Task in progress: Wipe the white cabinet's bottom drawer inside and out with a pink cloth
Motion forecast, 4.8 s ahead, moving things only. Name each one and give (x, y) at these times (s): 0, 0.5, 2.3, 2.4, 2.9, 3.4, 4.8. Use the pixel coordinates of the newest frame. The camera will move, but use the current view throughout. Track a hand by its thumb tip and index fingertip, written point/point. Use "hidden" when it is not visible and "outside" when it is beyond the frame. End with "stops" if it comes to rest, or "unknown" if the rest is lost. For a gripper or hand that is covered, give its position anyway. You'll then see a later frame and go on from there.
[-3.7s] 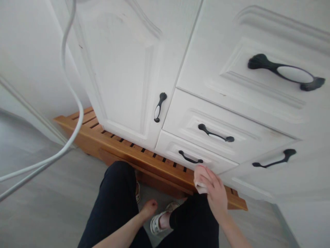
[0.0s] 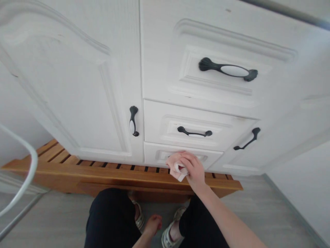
pink patterned cloth: (177, 167) (166, 164) (190, 203) (191, 218) (186, 219) (184, 221) (181, 206)
left hand: (160, 217)/(161, 219) (159, 218)/(156, 219) (163, 225)/(161, 220) (165, 220)/(163, 215) (187, 223)/(175, 199) (174, 216)/(175, 207) (160, 191)/(163, 187)
right hand: (182, 164)/(178, 159) (170, 161)/(167, 159) (196, 202)/(195, 201) (195, 211)/(193, 211) (196, 216)/(186, 209) (204, 228)/(193, 206) (201, 192)/(192, 189)

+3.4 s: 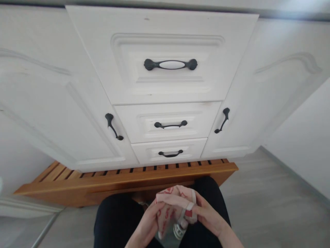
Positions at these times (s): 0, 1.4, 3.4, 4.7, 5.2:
pink patterned cloth: (175, 205) (173, 193) (156, 198) (169, 200) (170, 197)
left hand: (165, 203)/(168, 195) (153, 185)/(156, 181) (126, 199)/(126, 203) (135, 192)/(136, 196) (165, 198)/(170, 195)
right hand: (191, 207)/(183, 191) (188, 178)/(183, 177) (193, 184)/(190, 180) (192, 175)/(192, 181) (175, 192)/(173, 199)

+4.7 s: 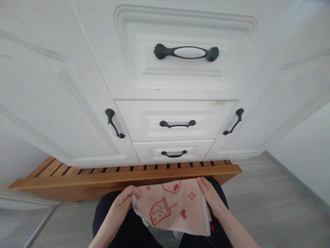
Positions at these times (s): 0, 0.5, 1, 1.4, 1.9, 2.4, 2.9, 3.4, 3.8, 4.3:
pink patterned cloth: (173, 206) (173, 202) (173, 195) (176, 209) (175, 213) (167, 214) (166, 221) (169, 219) (175, 214) (180, 210)
left hand: (136, 196)/(138, 200) (168, 203)/(174, 200) (175, 209)/(173, 200) (168, 197)/(168, 187) (164, 203)/(175, 208) (164, 205)/(166, 194) (169, 211)/(173, 197) (164, 202)/(168, 196) (172, 201)/(173, 199) (175, 215)/(181, 204)
right hand: (197, 179)/(197, 186) (179, 197)/(177, 203) (181, 195)/(171, 207) (192, 214)/(180, 194) (186, 211)/(173, 205) (180, 210)/(179, 190) (171, 202)/(167, 200) (179, 215)/(181, 216) (179, 198)/(182, 199) (178, 195)/(174, 194)

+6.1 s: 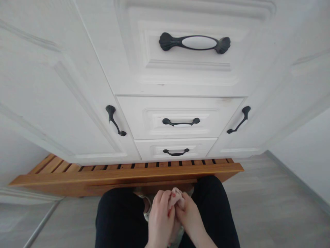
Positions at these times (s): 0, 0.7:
pink patterned cloth: (176, 205) (174, 191)
left hand: (169, 204)/(174, 196) (174, 196)/(170, 183)

